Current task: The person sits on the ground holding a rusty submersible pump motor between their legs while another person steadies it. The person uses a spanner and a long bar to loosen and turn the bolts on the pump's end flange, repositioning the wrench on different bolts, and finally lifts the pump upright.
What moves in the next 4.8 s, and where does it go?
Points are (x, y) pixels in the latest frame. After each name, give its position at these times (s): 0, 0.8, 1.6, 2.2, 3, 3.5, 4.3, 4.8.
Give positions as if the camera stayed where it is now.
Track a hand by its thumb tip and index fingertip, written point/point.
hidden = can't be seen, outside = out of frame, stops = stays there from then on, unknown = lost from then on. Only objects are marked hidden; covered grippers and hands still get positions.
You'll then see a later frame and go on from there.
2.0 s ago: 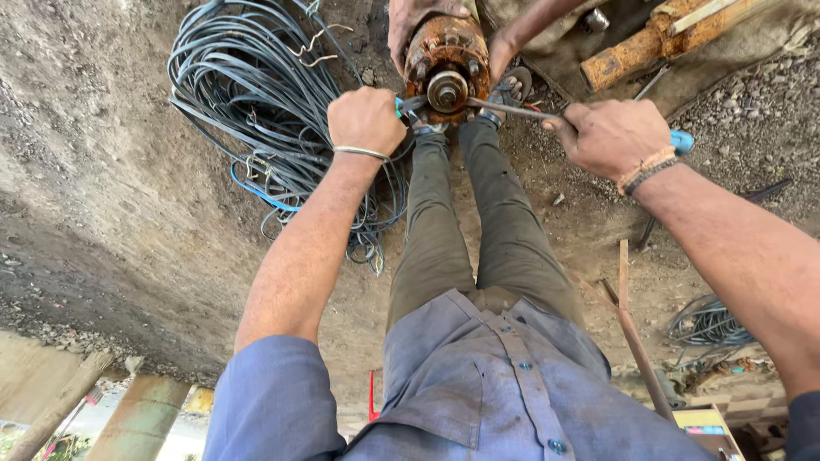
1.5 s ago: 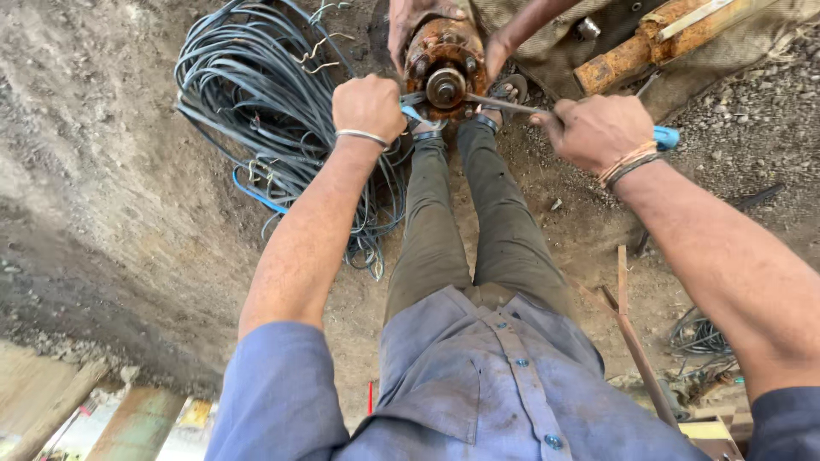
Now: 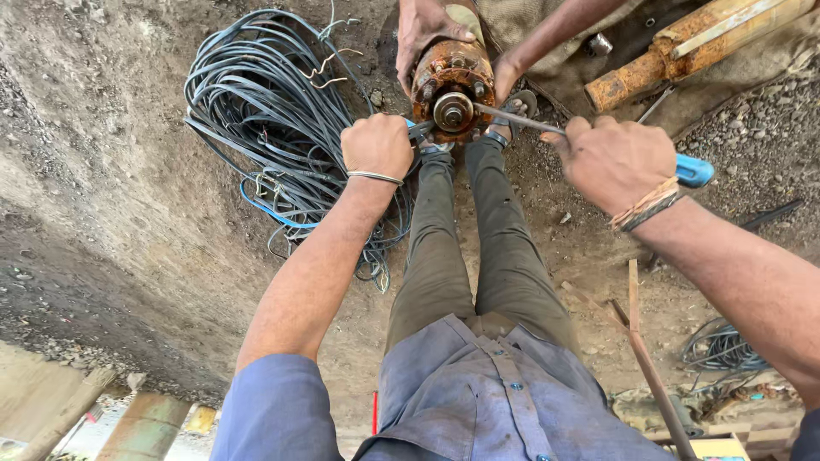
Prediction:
long blue-handled screwdriver: (587, 140) (591, 152) (577, 163) (597, 174) (588, 262) (590, 219) (618, 220) (656, 126)
green-handled pliers: (415, 129) (406, 122) (409, 118) (424, 197) (485, 174) (549, 91) (560, 59) (560, 59)
silver open-ended spanner: (655, 105) (655, 105) (655, 105) (655, 105) (655, 105) (655, 105) (650, 105) (548, 145)
left hand: (396, 137)/(393, 138) (391, 136)/(385, 131) (440, 117)/(425, 113) (470, 202)/(447, 206) (522, 205)/(501, 186) (587, 112)/(579, 97) (630, 132)/(632, 121) (519, 159)/(529, 148)
right hand: (547, 137)/(583, 140) (550, 146)/(585, 156) (547, 154)/(573, 166) (562, 159)/(574, 162) (581, 240)/(569, 258) (591, 207)/(579, 213) (606, 216)/(599, 212) (650, 127)/(629, 131)

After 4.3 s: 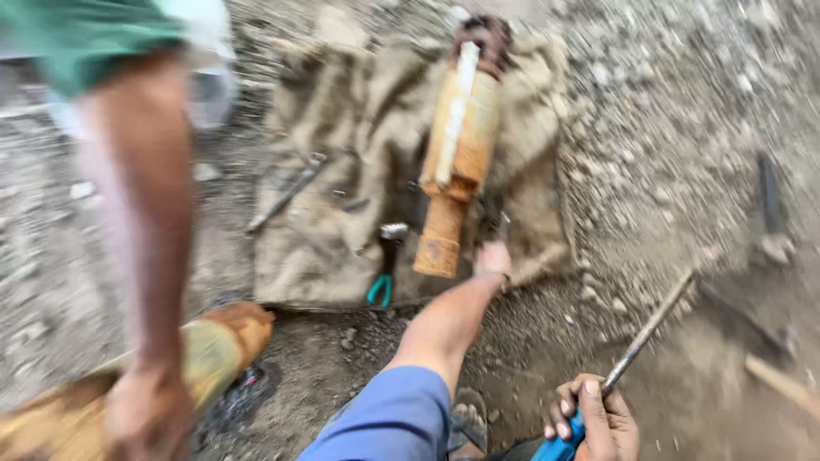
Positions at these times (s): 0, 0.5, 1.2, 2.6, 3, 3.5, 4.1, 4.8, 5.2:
long blue-handled screwdriver: (612, 378) (470, 252) (140, 426) outside outside outside outside outside outside
silver open-ended spanner: (502, 230) (374, 401) outside outside outside outside outside outside outside
left hand: (512, 266)/(502, 256) (340, 460)/(346, 425) outside outside outside outside outside outside outside
right hand: (592, 389)/(577, 390) (464, 259)/(456, 282) outside/(137, 393) outside outside/(79, 435) outside/(141, 444) outside outside/(98, 444) outside

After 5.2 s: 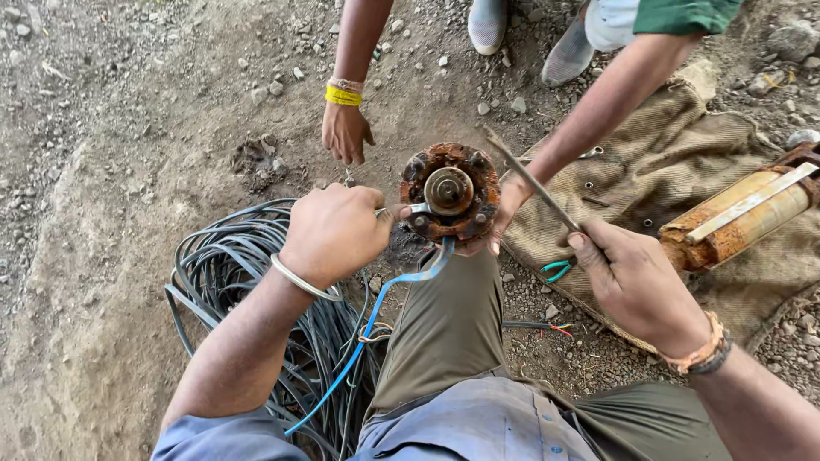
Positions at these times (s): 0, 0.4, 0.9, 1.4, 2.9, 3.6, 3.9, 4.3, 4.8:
long blue-handled screwdriver: (574, 228) (561, 220) (570, 201) (530, 248) (607, 217) (620, 216) (622, 238) (620, 260) (628, 239)
silver open-ended spanner: (401, 210) (397, 205) (387, 204) (366, 213) (402, 214) (403, 204) (403, 202) stops
left hand: (405, 213)/(374, 222) (401, 210)/(367, 216) (374, 212)/(355, 221) (362, 224)/(334, 234) (390, 210)/(374, 211) (391, 211)/(373, 213) (396, 208)/(375, 221) (394, 206)/(372, 211) (398, 209)/(370, 210)
right hand: (571, 239)/(572, 239) (560, 236)/(576, 242) (565, 222)/(583, 235) (538, 273)/(559, 289) (649, 234)/(586, 206) (666, 243)/(616, 206) (623, 253)/(584, 215) (624, 270)/(603, 235) (641, 257)/(591, 219)

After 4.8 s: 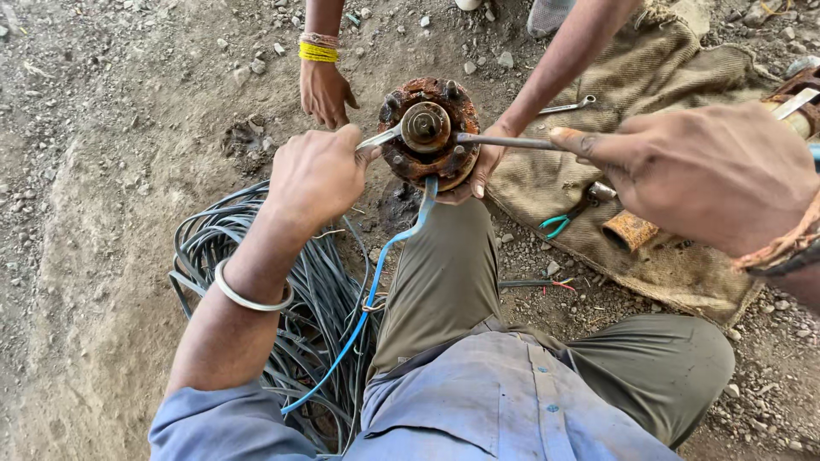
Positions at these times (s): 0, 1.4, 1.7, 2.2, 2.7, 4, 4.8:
long blue-handled screwdriver: (609, 149) (591, 154) (597, 147) (609, 131) (599, 153) (545, 253) (530, 254)
silver open-ended spanner: (375, 141) (370, 151) (383, 153) stops
left hand: (376, 148)/(349, 154) (375, 161)/(347, 176) (372, 155)/(351, 164) (384, 163)/(357, 174) (386, 166)/(355, 182) (380, 159)/(357, 173) (385, 163)/(364, 178)
right hand: (622, 164)/(571, 135) (598, 162)/(552, 134) (608, 151)/(561, 126) (605, 138)/(566, 116) (584, 155)/(540, 127) (538, 286)/(501, 205) (511, 275)/(484, 193)

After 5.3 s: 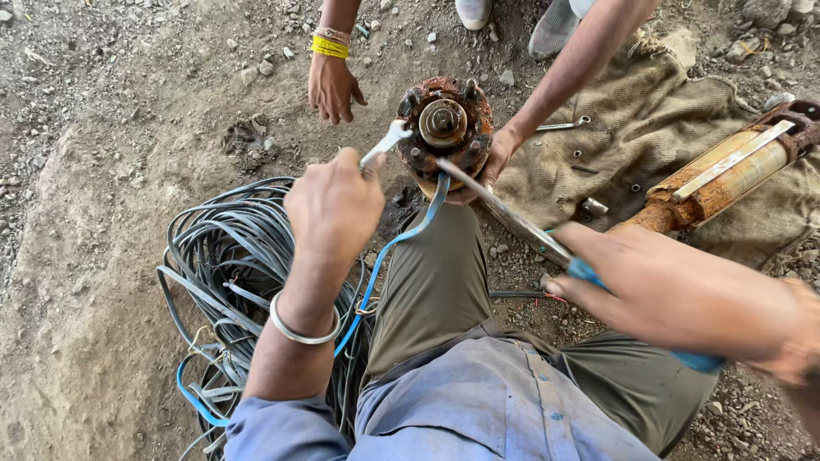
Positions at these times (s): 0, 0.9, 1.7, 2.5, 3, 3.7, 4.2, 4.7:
long blue-handled screwdriver: (564, 256) (641, 31) outside (446, 50) (566, 48) (407, 27) (567, 28) (626, 133)
silver open-ended spanner: (381, 147) (358, 123) (377, 129) (309, 183) (334, 185) (341, 196) (356, 183) (382, 130)
left hand: (376, 157)/(352, 177) (359, 151)/(373, 156) (375, 156)/(388, 171) (315, 204)/(330, 217) (338, 204)/(356, 210) (342, 216)/(355, 223) (346, 198)/(346, 201) (369, 130)/(357, 135)
right hand: (548, 288)/(560, 243) (620, 17)/(570, 88) outside/(476, 34) (428, 46)/(410, 73) (555, 36)/(529, 90) outside/(418, 75) (491, 36)/(487, 75) (621, 157)/(600, 127)

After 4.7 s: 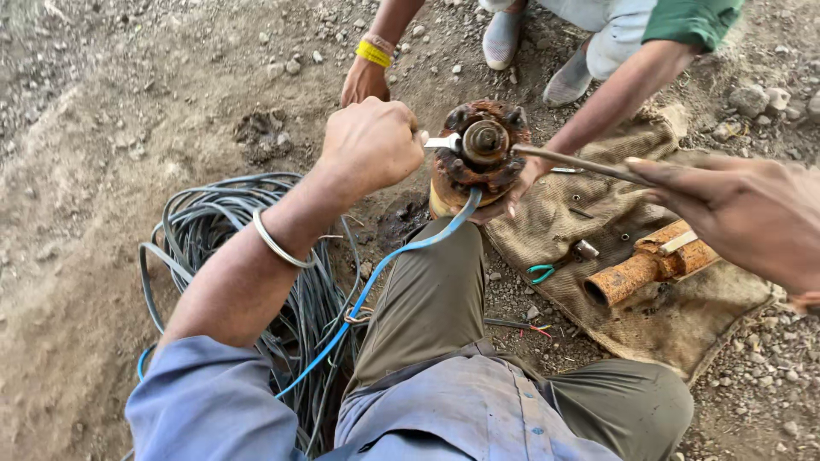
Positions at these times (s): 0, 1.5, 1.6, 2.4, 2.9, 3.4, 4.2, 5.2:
long blue-handled screwdriver: (653, 182) (678, 186) (665, 200) (668, 178) (670, 176) (659, 187) (587, 315) (535, 333)
silver open-ended spanner: (432, 142) (439, 151) (443, 154) (440, 148) (439, 147) (442, 153) (505, 277) (463, 248)
left hand: (421, 140)/(405, 143) (433, 148)/(415, 153) (434, 146)/(421, 152) (432, 143)/(411, 147) (429, 142)/(407, 148) (437, 150)/(418, 151) (488, 297)/(494, 294) (473, 240)/(468, 247)
right hand: (647, 202)/(630, 173) (650, 176)/(624, 154) (636, 164)/(618, 143) (633, 188)/(630, 164) (641, 179)/(632, 160) (635, 178)/(615, 163) (580, 330)/(564, 327) (533, 347)/(535, 329)

